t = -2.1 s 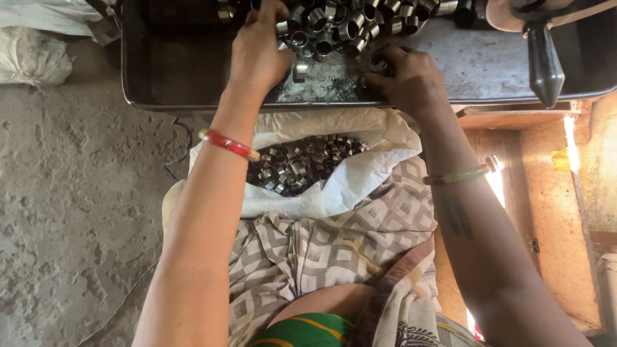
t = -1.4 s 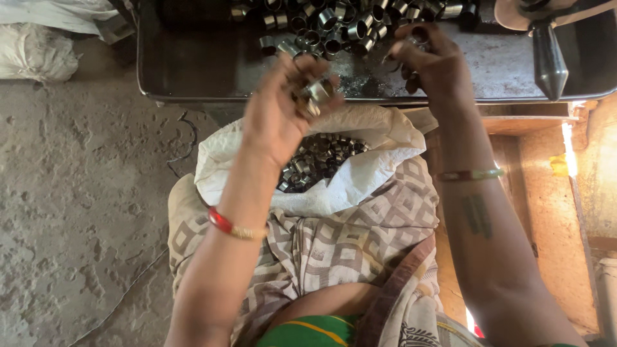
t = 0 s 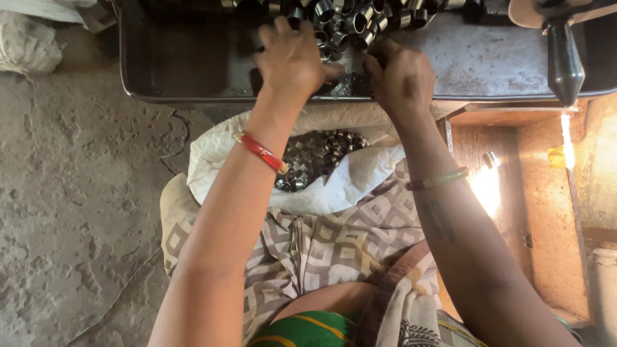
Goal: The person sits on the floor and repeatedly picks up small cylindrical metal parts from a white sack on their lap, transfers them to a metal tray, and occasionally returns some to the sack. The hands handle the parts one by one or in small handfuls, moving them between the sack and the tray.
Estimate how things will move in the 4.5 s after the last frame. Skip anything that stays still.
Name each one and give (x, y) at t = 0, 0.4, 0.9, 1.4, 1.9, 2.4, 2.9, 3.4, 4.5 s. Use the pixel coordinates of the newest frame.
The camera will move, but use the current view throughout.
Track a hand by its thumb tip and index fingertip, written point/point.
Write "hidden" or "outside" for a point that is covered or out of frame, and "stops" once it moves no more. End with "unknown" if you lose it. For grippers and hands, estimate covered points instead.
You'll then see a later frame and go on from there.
handful of metal rings: hidden hidden hidden hidden hidden hidden (379, 59) (368, 83) (418, 77)
handful of metal rings: hidden (288, 36) (284, 63) (305, 135) hidden hidden hidden hidden hidden
handful of metal rings: hidden hidden hidden hidden hidden (286, 55) (320, 88) (336, 116) (302, 155)
left hand: (339, 75)/(304, 35) (295, 41)/(291, 23) (263, 34)/(285, 38) (297, 114)/(308, 107) (308, 90)/(302, 71) (301, 62)/(300, 51) (319, 49)/(327, 46) (323, 97)/(338, 94) (317, 150)/(314, 140)
right hand: (368, 57)/(374, 53) (368, 57)/(374, 53) (371, 48)/(370, 46) (339, 49)/(338, 31) (319, 57)/outside (353, 49)/(360, 18) (377, 38)/(361, 26) (344, 71)/(340, 67) (432, 35)/(403, 43)

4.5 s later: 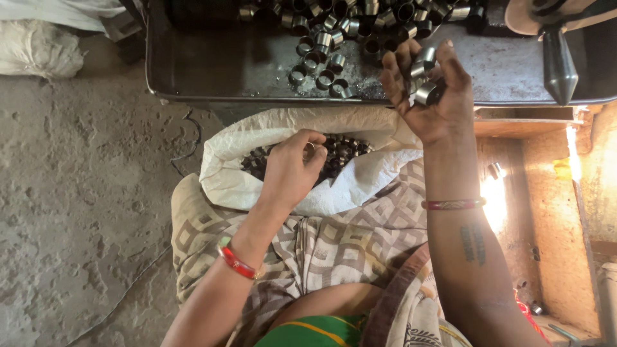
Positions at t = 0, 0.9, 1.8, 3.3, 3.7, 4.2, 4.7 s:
handful of metal rings: (424, 77) (420, 72) (418, 91) (415, 47) stops
handful of metal rings: hidden (326, 69) (305, 165) hidden hidden hidden hidden
handful of metal rings: hidden hidden hidden (335, 33) (325, 108) (313, 169) hidden
left hand: (325, 147)/(322, 137) (326, 77)/(318, 48) (302, 151)/(312, 136) (335, 19)/(333, 7) (309, 98)/(324, 87) (300, 175)/(314, 152) (336, 73)/(323, 49)
right hand: (438, 37)/(410, 45) (457, 42)/(407, 41) (421, 64)/(400, 56) (405, 46)/(421, 37) (403, 47)/(419, 39) stops

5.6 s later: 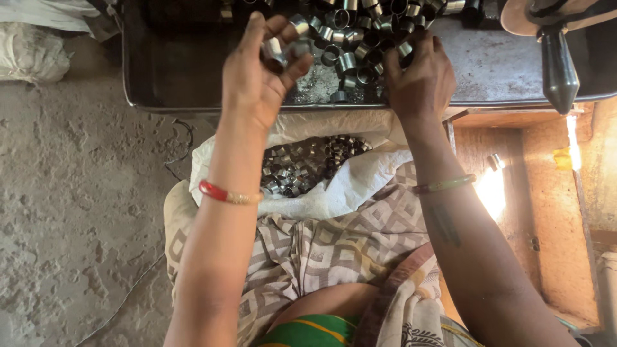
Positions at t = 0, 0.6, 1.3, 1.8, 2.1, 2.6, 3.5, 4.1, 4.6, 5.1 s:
handful of metal rings: (405, 51) (364, 108) (431, 56) (424, 56) (423, 52) (425, 51) (409, 95) (395, 133) (469, 163) hidden
handful of metal rings: (284, 46) (320, 147) hidden hidden hidden hidden hidden hidden hidden hidden
handful of metal rings: hidden hidden hidden hidden (287, 43) (268, 46) (322, 152) (314, 164) (307, 162) hidden
left hand: (253, 15)/(279, 21) (301, 127)/(320, 130) (320, 53)/(306, 29) (288, 34)/outside (289, 54)/(287, 27) (252, 21)/(264, 21) (306, 136)/(319, 121) (291, 141)/(313, 139) (284, 140)/(304, 141) (283, 133)/(284, 129)
right hand: (395, 49)/(412, 38) (336, 111)/(336, 98) (421, 47)/(430, 45) (416, 51)/(428, 46) (415, 50)/(428, 47) (416, 50)/(428, 46) (368, 113)/(356, 103) (399, 108)/(386, 118) (487, 140)/(465, 147) outside

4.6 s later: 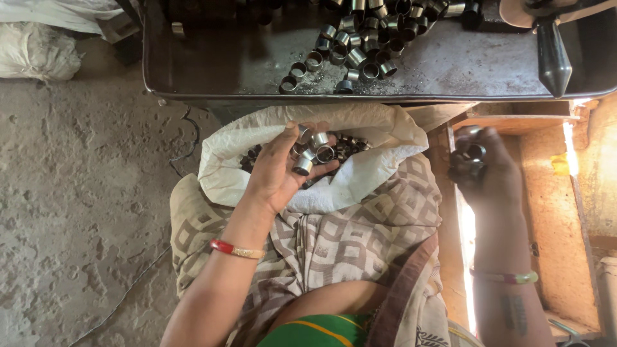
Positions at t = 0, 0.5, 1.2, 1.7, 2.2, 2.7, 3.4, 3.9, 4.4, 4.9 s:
handful of metal rings: hidden hidden hidden hidden hidden hidden hidden hidden outside (237, 7)
left hand: (291, 126)/(310, 129) (291, 118)/(291, 117) (318, 49)/(297, 34) (305, 54)/(288, 37) (276, 42)/(246, 20) (278, 38)/(269, 23) outside outside outside outside
right hand: (488, 132)/(466, 139) outside/(616, 117) outside outside (572, 4)/(543, 5) (406, 5)/outside outside (346, 15)/outside outside (513, 3)/outside

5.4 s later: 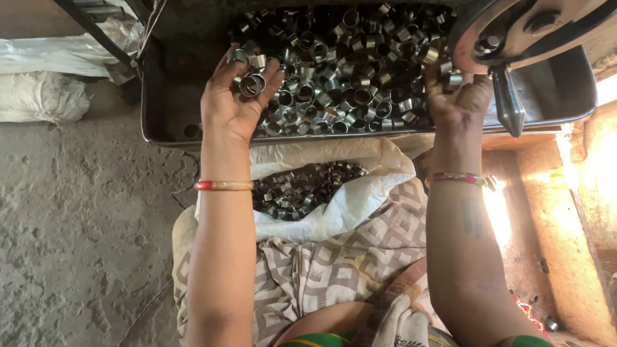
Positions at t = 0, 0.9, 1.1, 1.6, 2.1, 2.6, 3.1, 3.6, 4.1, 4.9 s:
handful of metal rings: hidden hidden (294, 55) (273, 87) hidden hidden hidden hidden hidden hidden
left hand: (239, 63)/(239, 46) (313, 84)/(335, 54) (300, 63)/(288, 31) (278, 89)/(265, 54) (330, 95)/(337, 52) (332, 93)/(335, 52) (331, 90)/(333, 50) (330, 87)/(327, 48) (335, 86)/(323, 46) (286, 85)/(280, 80)
right hand: (487, 50)/(464, 46) (364, 89)/(356, 58) (366, 84)/(353, 52) (347, 87)/(359, 44) (344, 83)/(371, 36) (346, 76)/(373, 33) (346, 76)/(372, 33) (348, 78)/(374, 33) (349, 77)/(375, 34) (374, 68)/(375, 56)

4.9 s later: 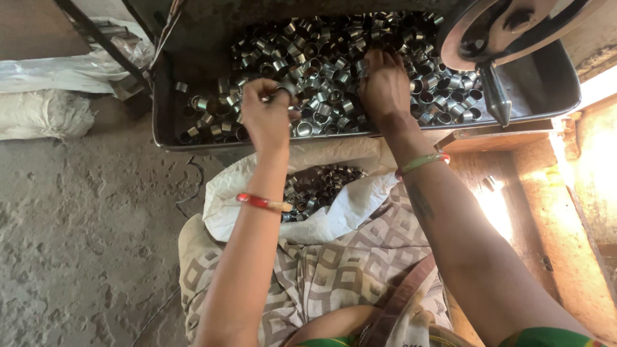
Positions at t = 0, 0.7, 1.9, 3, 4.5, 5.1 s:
handful of metal rings: (282, 94) (333, 176) hidden hidden hidden hidden
handful of metal rings: (364, 69) (360, 127) (437, 181) hidden hidden hidden
handful of metal rings: hidden hidden hidden (296, 66) (309, 192) (334, 211)
handful of metal rings: hidden hidden hidden (438, 86) (466, 87) (376, 161)
left hand: (286, 91)/(280, 86) (305, 159)/(334, 151) (295, 221)/(300, 218) (290, 64)/(293, 51) (301, 176)/(313, 163) (369, 210)/(343, 175)
right hand: (370, 73)/(370, 62) (356, 119)/(339, 109) (444, 169)/(428, 164) (431, 96)/(452, 78) (518, 46)/(495, 52) (403, 148)/(367, 149)

